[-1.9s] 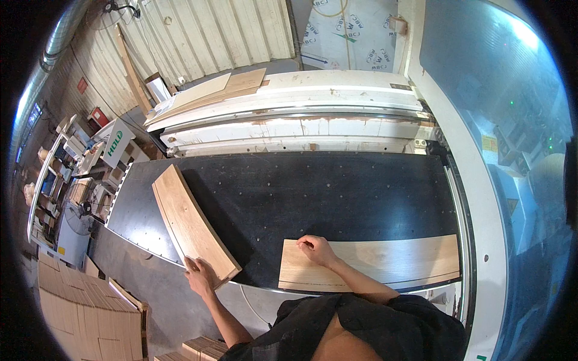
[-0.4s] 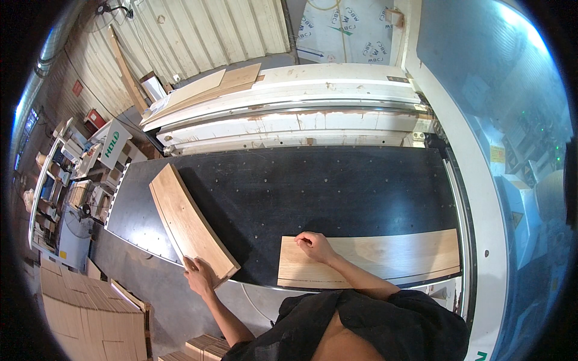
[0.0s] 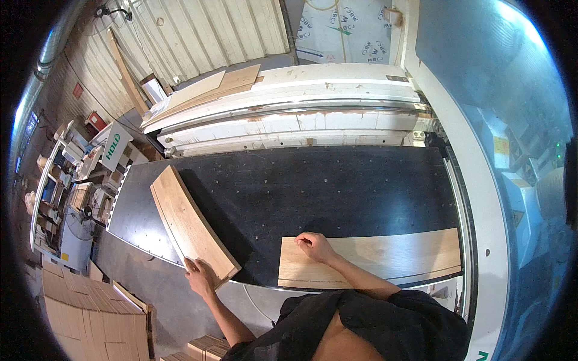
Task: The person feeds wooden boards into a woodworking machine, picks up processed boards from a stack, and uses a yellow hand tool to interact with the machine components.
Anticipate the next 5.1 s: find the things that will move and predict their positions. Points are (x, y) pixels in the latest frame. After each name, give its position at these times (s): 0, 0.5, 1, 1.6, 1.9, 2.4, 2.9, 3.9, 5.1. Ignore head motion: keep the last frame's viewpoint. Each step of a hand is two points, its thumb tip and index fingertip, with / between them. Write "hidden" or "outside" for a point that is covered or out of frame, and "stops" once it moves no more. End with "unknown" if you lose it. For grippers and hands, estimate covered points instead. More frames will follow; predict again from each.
grooved light wooden board: hidden (447, 156) (447, 156) (447, 156) (447, 156) (447, 156) (447, 156) (447, 156) (367, 174)
yellow air blow gun: hidden hidden hidden hidden hidden hidden hidden (446, 332) (457, 328)
left hand: (198, 261)/(185, 258) (197, 261)/(184, 259) (197, 261)/(184, 258) (197, 261)/(184, 258) (198, 260)/(185, 258) (199, 260)/(186, 258) (200, 260)/(187, 257) (364, 202)/(364, 177) (361, 194)/(361, 178)
right hand: (298, 241)/(297, 241) (298, 241)/(296, 240) (298, 242)/(297, 241) (298, 241)/(296, 240) (299, 241)/(297, 240) (300, 240)/(299, 239) (303, 240)/(302, 239) (456, 297)/(459, 293) (456, 324)/(457, 323)

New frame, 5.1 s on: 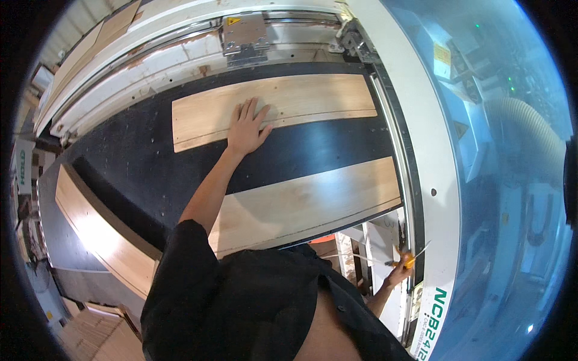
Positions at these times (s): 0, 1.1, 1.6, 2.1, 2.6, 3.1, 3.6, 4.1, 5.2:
grooved light wooden board: (307, 206) (307, 206) (307, 206) (307, 206) (307, 206) (307, 206) (305, 181) (305, 106) (304, 73)
grooved light wooden board: (274, 104) (268, 100) (276, 101) (279, 101) (255, 115) (144, 141) (133, 154) (129, 158) (135, 156)
yellow air blow gun: (408, 260) (393, 162) (325, 200) (365, 213) (409, 247) (398, 259) (398, 259) hidden hidden
left hand: (271, 125)/(267, 106) (205, 129)/(196, 115) (201, 128)/(194, 114) (271, 103)/(263, 83) (251, 108)/(250, 88) (171, 129)/(161, 113) (187, 158)/(179, 142) (194, 156)/(176, 141) (246, 103)/(233, 81)
right hand: (406, 255)/(406, 251) (381, 163)/(389, 169) (313, 204)/(313, 204) (352, 216)/(352, 214) (403, 241)/(407, 242) (328, 228)/(341, 212) (306, 208)/(311, 186) (312, 129)/(315, 110) (334, 90)/(351, 83)

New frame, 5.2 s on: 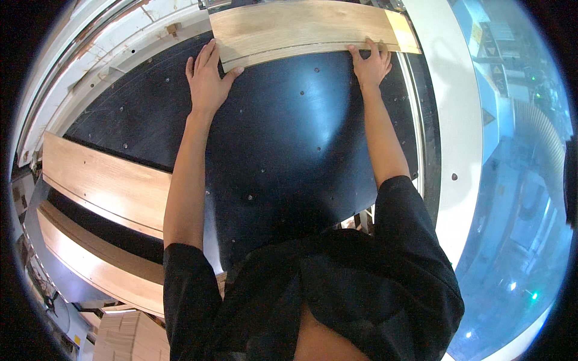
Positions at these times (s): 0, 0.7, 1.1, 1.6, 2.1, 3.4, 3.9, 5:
grooved light wooden board: (316, 27) (304, 28) (312, 29) (304, 26) (314, 28) (411, 82) stops
grooved light wooden board: (108, 187) (108, 187) (108, 187) (108, 187) (108, 187) (156, 246) (175, 254) (118, 311)
left hand: (239, 68)/(218, 42) (244, 69)/(217, 48) (242, 70)/(216, 48) (240, 69)/(210, 52) (245, 71)/(216, 52) (243, 251)/(218, 249) (231, 255)/(233, 246) (180, 305)/(172, 300)

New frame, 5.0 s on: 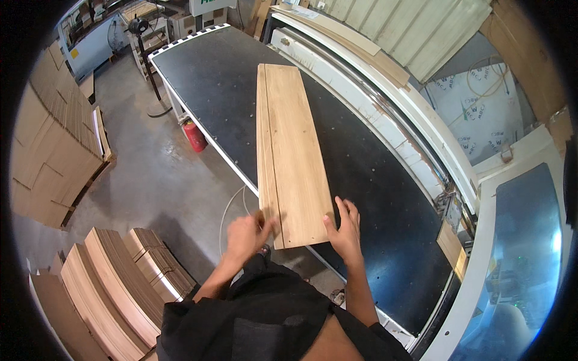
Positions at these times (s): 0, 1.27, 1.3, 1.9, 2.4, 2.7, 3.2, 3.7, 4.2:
stack of grooved wooden boards: (266, 162) (280, 146) (279, 147) (285, 148) hidden hidden hidden hidden hidden
left hand: (276, 228)/(258, 217) (266, 192)/(252, 170) (265, 191)/(252, 169) (276, 184)/(254, 152) (361, 247)/(376, 228) (366, 283)/(384, 270) (356, 289)/(379, 282) (361, 288)/(382, 285) (365, 283)/(386, 279)
right hand: (325, 218)/(338, 201) (295, 196)/(312, 186) (294, 196)/(310, 185) (370, 252)/(374, 245) (384, 286)/(389, 285) (385, 284)/(387, 283) (387, 290)/(389, 289) (252, 325)/(253, 322) (226, 331)/(225, 321)

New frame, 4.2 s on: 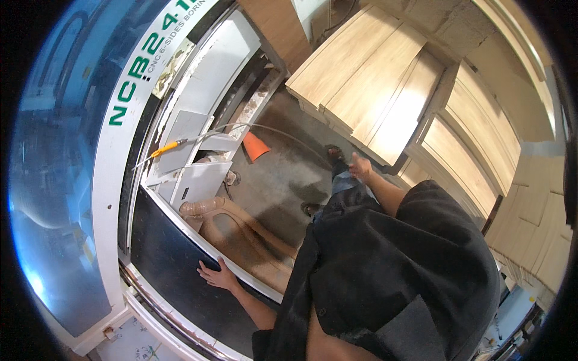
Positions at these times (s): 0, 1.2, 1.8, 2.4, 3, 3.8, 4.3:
bunch of grooved wooden boards: (375, 77) (375, 77) (385, 84) (373, 97) (393, 133) (395, 128) (375, 124)
left hand: (219, 256)/(199, 261) (312, 136)/(306, 131) (334, 116)/(324, 114) (322, 129)/(316, 138) (363, 156)/(351, 143) (398, 70)/(384, 72) (312, 64)/(307, 77)
right hand: (351, 152)/(351, 157) (365, 136)/(368, 147) (353, 134)/(364, 143) (343, 162)/(342, 170) (389, 220)/(381, 216) (378, 222)/(374, 219) (440, 211)/(428, 211)

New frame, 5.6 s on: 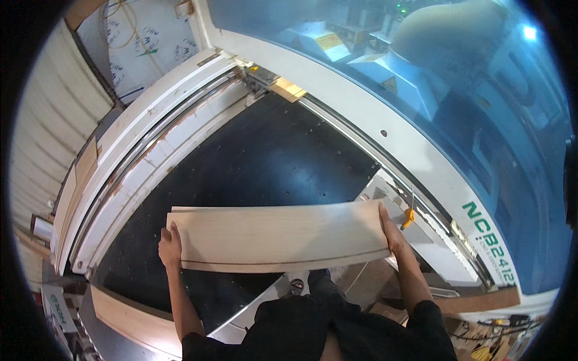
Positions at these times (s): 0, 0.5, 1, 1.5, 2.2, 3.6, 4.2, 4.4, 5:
yellow air blow gun: (409, 218) (409, 218) (409, 218) (409, 218) (409, 218) (377, 225) (337, 253) (300, 280) (303, 255)
bunch of grooved wooden boards: (280, 236) (274, 225) (270, 211) (268, 208) (270, 207) (267, 205) (262, 207) (262, 211) (261, 213)
left hand: (174, 225)/(171, 235) (163, 234)/(163, 244) (172, 252)/(168, 264) (175, 252)/(176, 263) (182, 258)/(183, 271) (241, 203)/(229, 195) (243, 199)/(232, 193) (247, 197)/(235, 193) (247, 197)/(240, 191)
right hand: (383, 206)/(368, 210) (359, 180)/(364, 187) (338, 144)/(345, 146) (357, 181)/(364, 167) (335, 192)/(330, 190) (370, 229)/(370, 226) (330, 259)/(336, 253) (298, 286)/(305, 276) (302, 262)/(308, 258)

